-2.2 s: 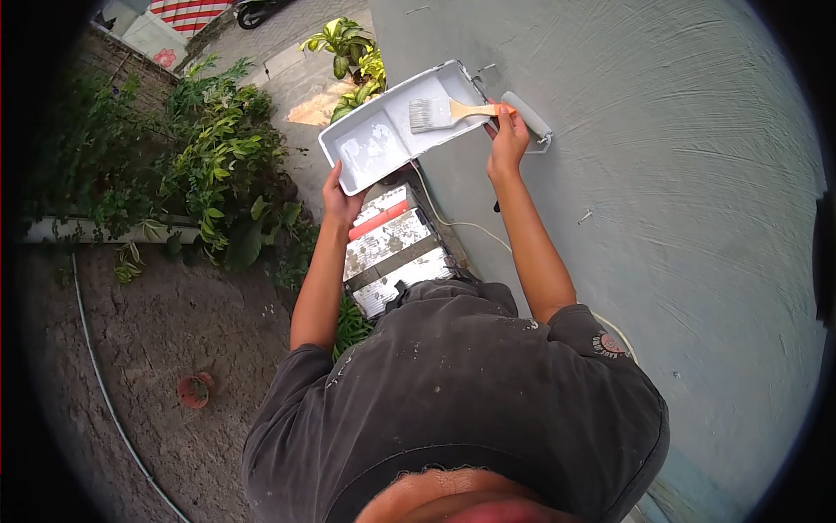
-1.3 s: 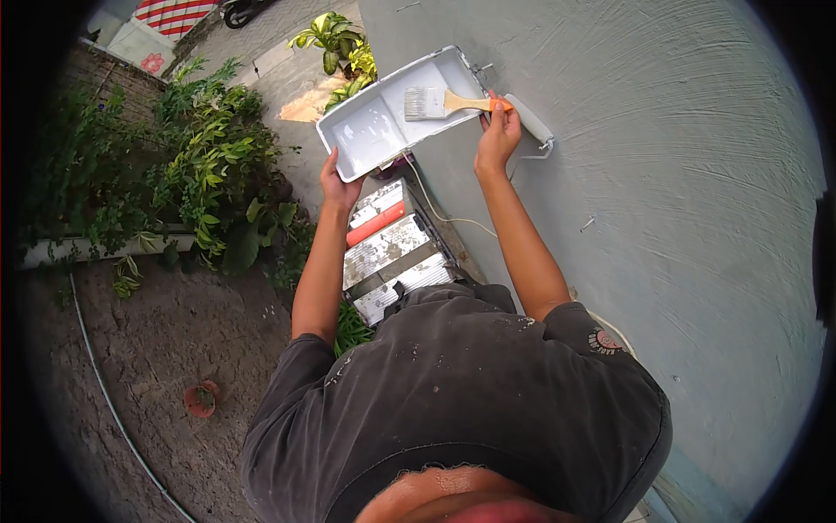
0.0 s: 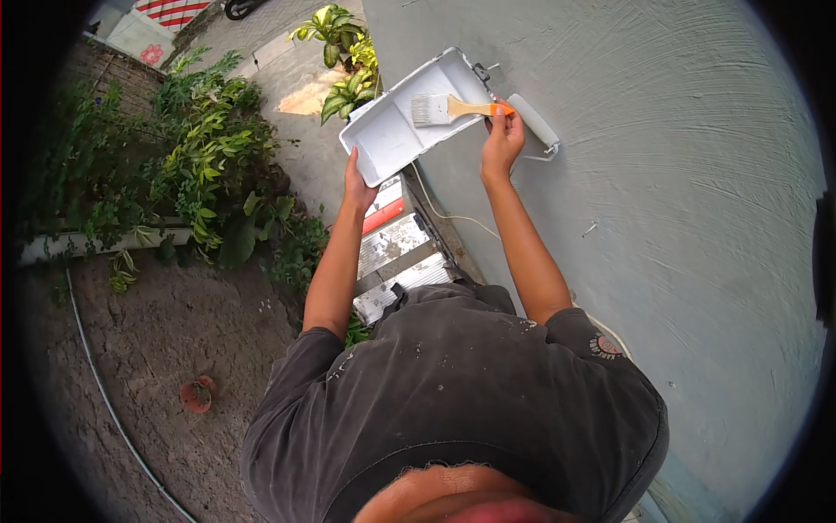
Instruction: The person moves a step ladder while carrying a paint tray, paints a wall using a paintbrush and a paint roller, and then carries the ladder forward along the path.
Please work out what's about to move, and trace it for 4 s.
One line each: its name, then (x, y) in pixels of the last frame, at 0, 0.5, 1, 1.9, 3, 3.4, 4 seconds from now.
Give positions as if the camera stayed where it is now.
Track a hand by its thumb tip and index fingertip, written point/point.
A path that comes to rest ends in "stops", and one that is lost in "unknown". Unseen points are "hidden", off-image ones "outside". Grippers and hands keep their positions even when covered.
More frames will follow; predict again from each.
white paint tray: (414, 116) (417, 117) (425, 116) (422, 117) (402, 124) (388, 156) (387, 182)
orange-tipped paintbrush: (456, 109) (458, 109) (460, 109) (459, 111) (448, 112) (439, 139) (439, 166)
right hand: (500, 109)/(498, 99) (500, 108)/(498, 99) (500, 108)/(499, 101) (500, 109)/(498, 102) (499, 110)/(496, 100) (483, 142)/(497, 130) (458, 173)/(454, 161)

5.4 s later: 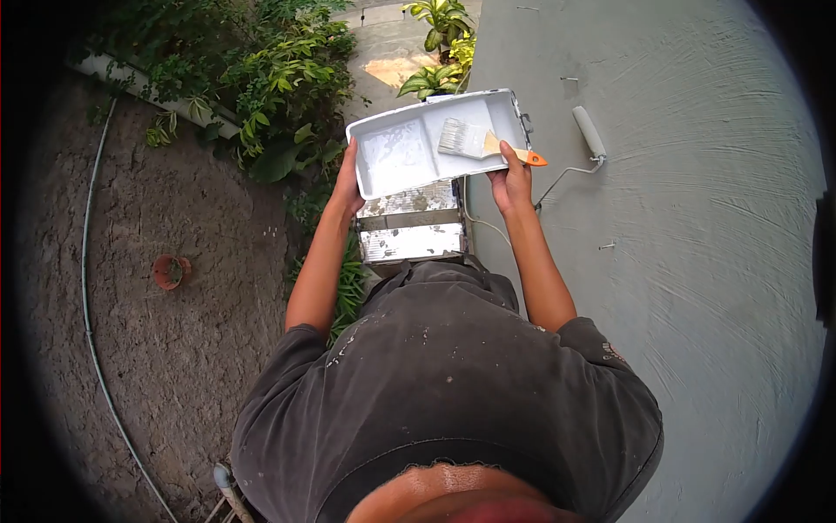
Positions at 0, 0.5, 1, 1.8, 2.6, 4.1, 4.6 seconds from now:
white paint tray: (436, 143) (450, 165) (452, 175) (453, 174) (444, 172) (446, 160) (448, 160)
orange-tipped paintbrush: (489, 145) (500, 177) (502, 192) (505, 190) (501, 183) (504, 161) (505, 160)
left hand: (353, 139)/(380, 138) (385, 183)/(383, 175) (398, 201)/(393, 188) (400, 200)/(390, 185) (398, 200)/(395, 187) (365, 204)/(353, 204) (364, 206)/(356, 218)
right hand: (502, 144)/(507, 139) (513, 177)/(519, 173) (516, 196)/(517, 191) (521, 195)/(520, 189) (516, 186)/(516, 180) (521, 161)/(515, 156) (521, 158)/(515, 153)

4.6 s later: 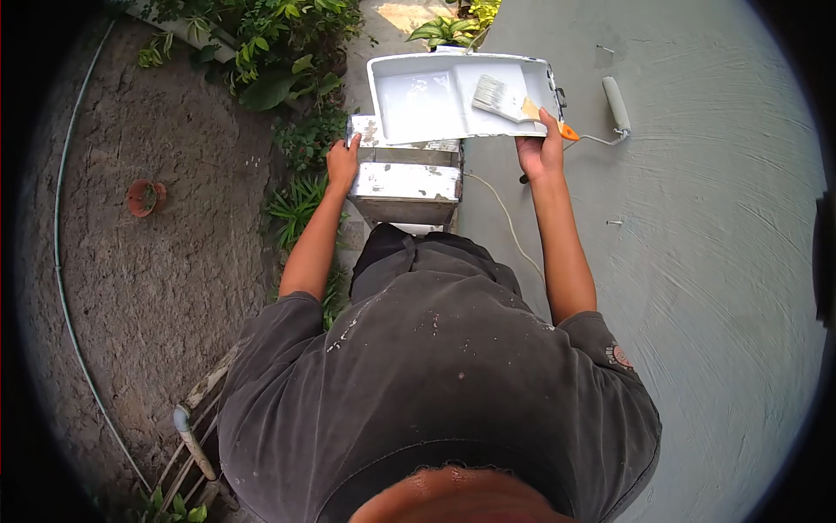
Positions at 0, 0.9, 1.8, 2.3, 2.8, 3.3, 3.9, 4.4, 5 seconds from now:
white paint tray: (462, 97) (452, 114) (442, 156) (435, 156) (418, 146) (407, 151) (391, 151) stops
orange-tipped paintbrush: (524, 109) (510, 111) (483, 139) (484, 149) (463, 145) (451, 155) (442, 156) stops
left hand: (358, 134)/(347, 147) (352, 135)/(347, 145) (354, 133)/(351, 145) (352, 133)/(349, 143) (345, 150)/(348, 144) (334, 143)/(341, 138) (318, 135)/(326, 132) (300, 152)/(326, 145) (334, 165)/(343, 161)
right hand: (542, 110)/(536, 104) (527, 109)/(518, 105) (495, 131)/(490, 127) (494, 145)/(489, 141) (477, 144)/(472, 140) (475, 153)/(478, 154) (461, 158)/(460, 157) (468, 152)/(466, 153) (475, 157)/(467, 159)

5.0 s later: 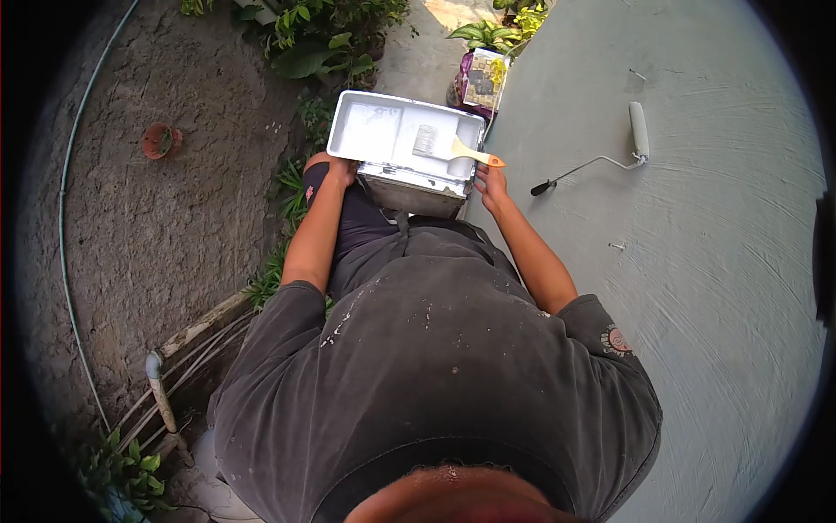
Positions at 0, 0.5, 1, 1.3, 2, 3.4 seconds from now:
left hand: (349, 141)/(358, 139) (359, 148)/(365, 148) (356, 155)/(360, 156) unknown
right hand: (489, 158)/(481, 159) (477, 155)/(468, 156) (478, 159)/(469, 159) (480, 165)/(468, 166) (484, 171)/(475, 176) (475, 158)/(466, 160)

